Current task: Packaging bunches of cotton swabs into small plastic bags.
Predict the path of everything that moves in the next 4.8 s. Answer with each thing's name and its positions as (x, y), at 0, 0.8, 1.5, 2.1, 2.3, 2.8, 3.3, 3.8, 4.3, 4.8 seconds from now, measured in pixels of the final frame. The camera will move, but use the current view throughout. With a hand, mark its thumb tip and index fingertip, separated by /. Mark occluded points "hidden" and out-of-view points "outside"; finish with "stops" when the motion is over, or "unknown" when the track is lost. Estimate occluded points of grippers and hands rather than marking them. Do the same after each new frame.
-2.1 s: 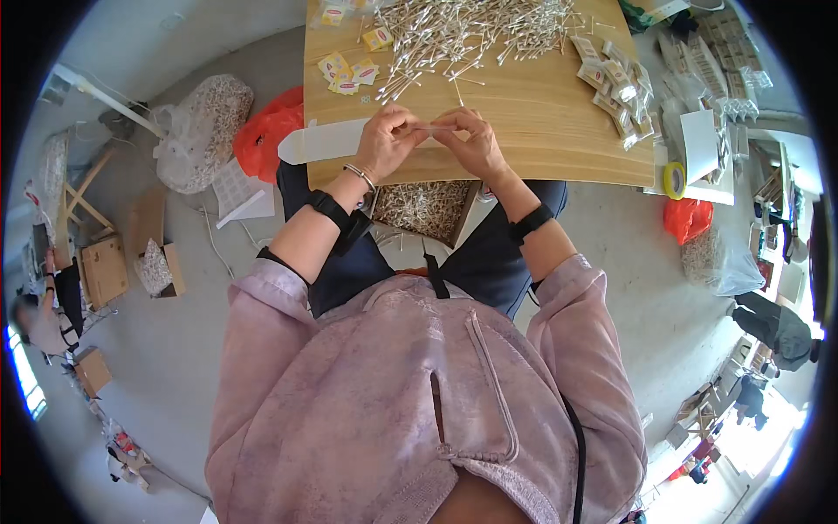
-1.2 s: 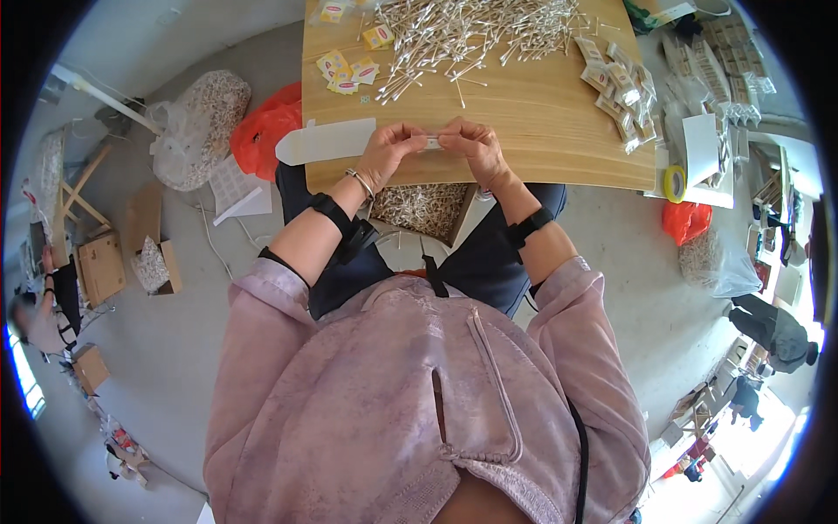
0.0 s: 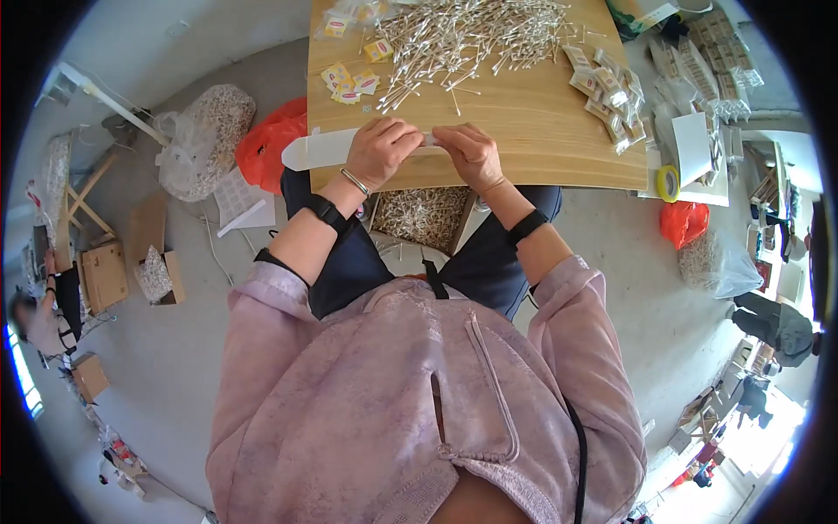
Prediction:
clear bag filled with cotton swabs: (428, 140) (424, 140) (424, 142) (424, 144) (426, 142) (428, 140) (428, 142) (423, 147) (423, 157) (424, 155)
right hand: (437, 144)/(434, 134) (445, 147)/(427, 131) (443, 153)/(428, 133) (442, 154)/(428, 136) (443, 149)/(429, 132) (451, 145)/(439, 132) (447, 144)/(438, 135) (432, 142)/(435, 139) (432, 155)/(430, 151) (432, 152)/(430, 150)

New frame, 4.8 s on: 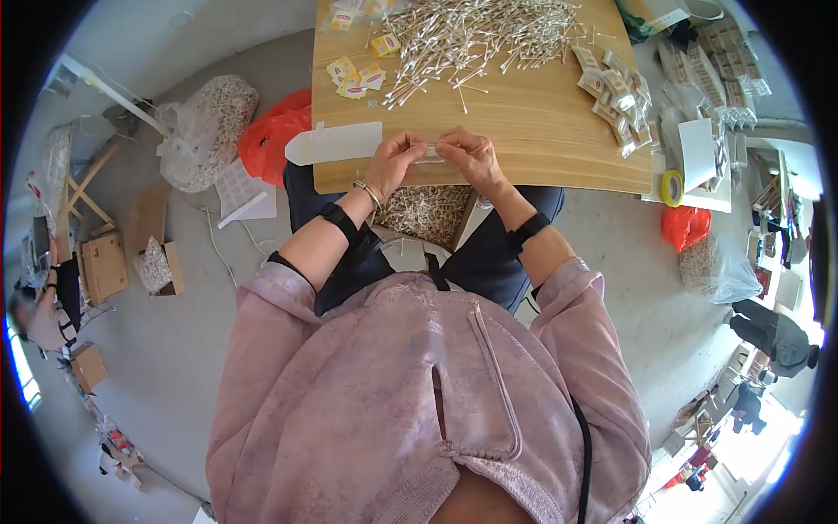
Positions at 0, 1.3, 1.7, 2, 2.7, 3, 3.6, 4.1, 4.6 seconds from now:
clear bag filled with cotton swabs: (429, 153) (436, 167) (428, 172) (427, 156) (415, 120) (420, 126) (437, 126) (458, 115) (453, 188)
left hand: (423, 147)/(423, 150) (444, 183)/(444, 122) (444, 193)/(443, 173) (446, 177)/(438, 114) (400, 91)/(397, 94) (391, 93)/(399, 108) (400, 92)/(421, 105) (472, 176)/(444, 74) (454, 200)/(465, 184)
right hand: (439, 150)/(436, 149) (444, 125)/(440, 131) (429, 138)/(419, 148) (426, 128)/(415, 136) (449, 101)/(439, 108) (448, 83)/(429, 94) (461, 95)/(445, 103) (490, 76)/(466, 80) (435, 120)/(414, 131)

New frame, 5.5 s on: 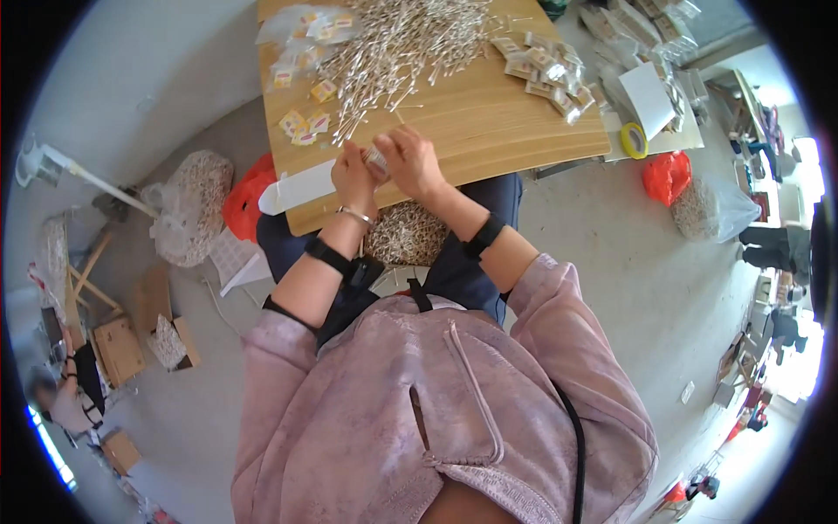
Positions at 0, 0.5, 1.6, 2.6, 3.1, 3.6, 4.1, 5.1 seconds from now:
clear bag filled with cotton swabs: (376, 162) (378, 147) (527, 70) (520, 67) stops
empty clear plastic bag: hidden hidden hidden (323, 59) (306, 74) (330, 147) (314, 138) (305, 124)
yellow label card with white back: hidden hidden hidden hidden hidden (331, 152) (315, 140) (304, 117)
left hand: (351, 139)/(373, 150) (336, 129)/(364, 144) (343, 167)/(342, 164) (360, 180)/(358, 172) (363, 179)/(360, 173) (330, 152)/(327, 142) (303, 145)/(301, 147) (310, 147)/(312, 146)
right hand: (381, 140)/(382, 138) (392, 139)/(390, 150) (538, 75)/(532, 84) (322, 77)/(324, 43) (309, 85)/(315, 77) (335, 157)/(341, 160) (337, 133)/(337, 140) (326, 135)/(325, 133)

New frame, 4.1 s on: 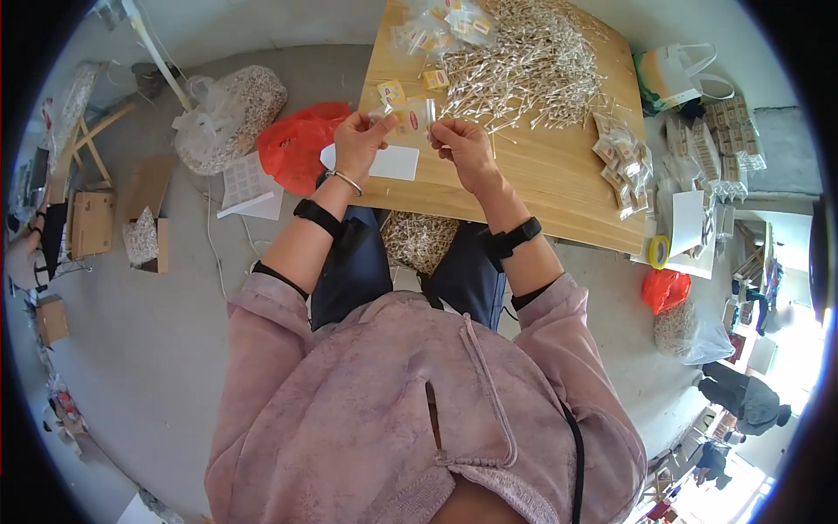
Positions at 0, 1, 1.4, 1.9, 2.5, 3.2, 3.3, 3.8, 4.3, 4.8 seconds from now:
empty clear plastic bag: (407, 119) (406, 101) (398, 124) (407, 120) (410, 138) (414, 128) (410, 130) (411, 128) (416, 120) (372, 115)
yellow label card with white back: (407, 122) (409, 95) (398, 123) (408, 121) (418, 191) stops
left hand: (393, 120)/(387, 120) (400, 126)/(399, 125) (376, 101)/(379, 104) (390, 122)/(388, 116) (395, 123)/(389, 114) (385, 111)/(390, 120) (391, 112)/(392, 118) (389, 109)/(391, 114) (374, 103)/(379, 110) (343, 105)/(349, 110)
right hand: (433, 127)/(428, 133) (420, 123)/(421, 120) (421, 130)/(419, 126) (439, 122)/(434, 115) (416, 107)/(413, 112) (424, 102)/(421, 104) (419, 102)/(416, 105) (422, 98)/(419, 102) (424, 100)/(423, 100) (400, 112)/(394, 123)

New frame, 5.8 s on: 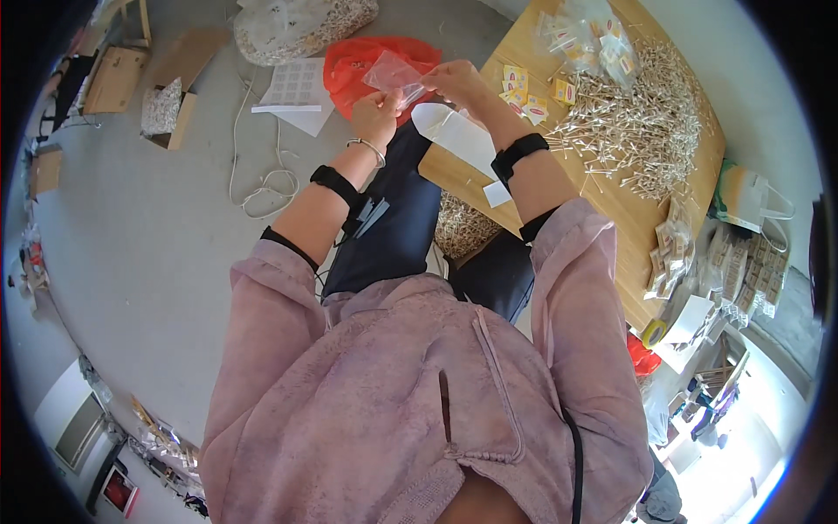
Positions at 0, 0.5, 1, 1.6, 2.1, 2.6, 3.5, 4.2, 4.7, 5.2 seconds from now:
empty clear plastic bag: (394, 79) (396, 89) (399, 93) (403, 100) (410, 99) (412, 106) (423, 109) stops
yellow label card with white back: (498, 194) (498, 194) (498, 194) (498, 194) (498, 194) (498, 194) (536, 112) (528, 113) stops
bunch of loose cotton swabs: hidden hidden hidden hidden hidden hidden (585, 140) (568, 158) (563, 164) (557, 169)
left hand: (404, 89)/(406, 103) (403, 102)/(402, 114) (412, 107)/(412, 119) (427, 117)/(424, 129) (429, 113)/(425, 129) (427, 119)/(418, 129) (482, 147)/(490, 113) (472, 146)/(493, 120) unknown
right hand: (423, 81)/(426, 86) (422, 92)/(424, 94) (433, 102)/(436, 99) (438, 99)/(442, 99) (436, 102)/(441, 100) (463, 125)/(465, 111) (518, 113)/(523, 108) (554, 147)/(558, 143) (565, 154)/(566, 145) (548, 104)/(556, 91)

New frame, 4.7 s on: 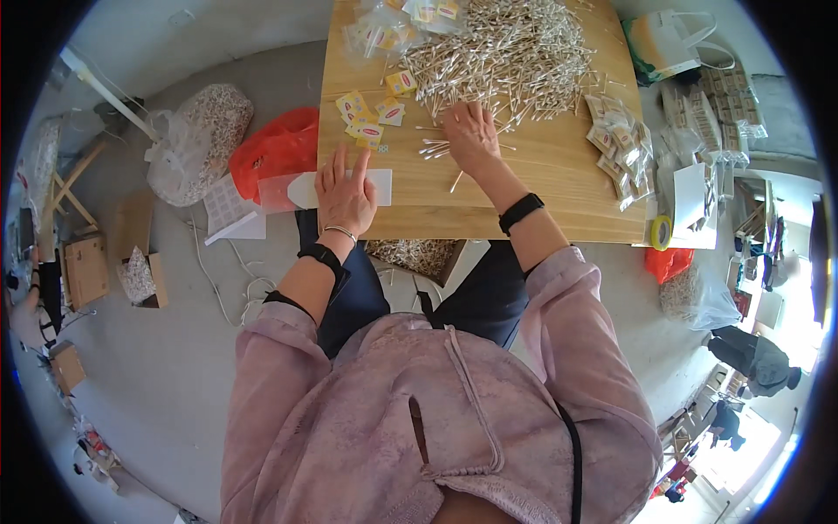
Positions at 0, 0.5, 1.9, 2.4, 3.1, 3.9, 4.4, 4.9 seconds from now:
bunch of loose cotton swabs: (456, 141) (453, 150) (469, 158) (458, 140) (454, 144) (444, 150) (418, 170) (403, 174)
right hand: (450, 132)/(446, 123) (406, 100)/(406, 83) (467, 196)/(475, 149) (428, 156)/(453, 121) (438, 169)/(447, 142) (434, 170)/(441, 151) (420, 181)/(418, 165) (410, 189)/(404, 178)

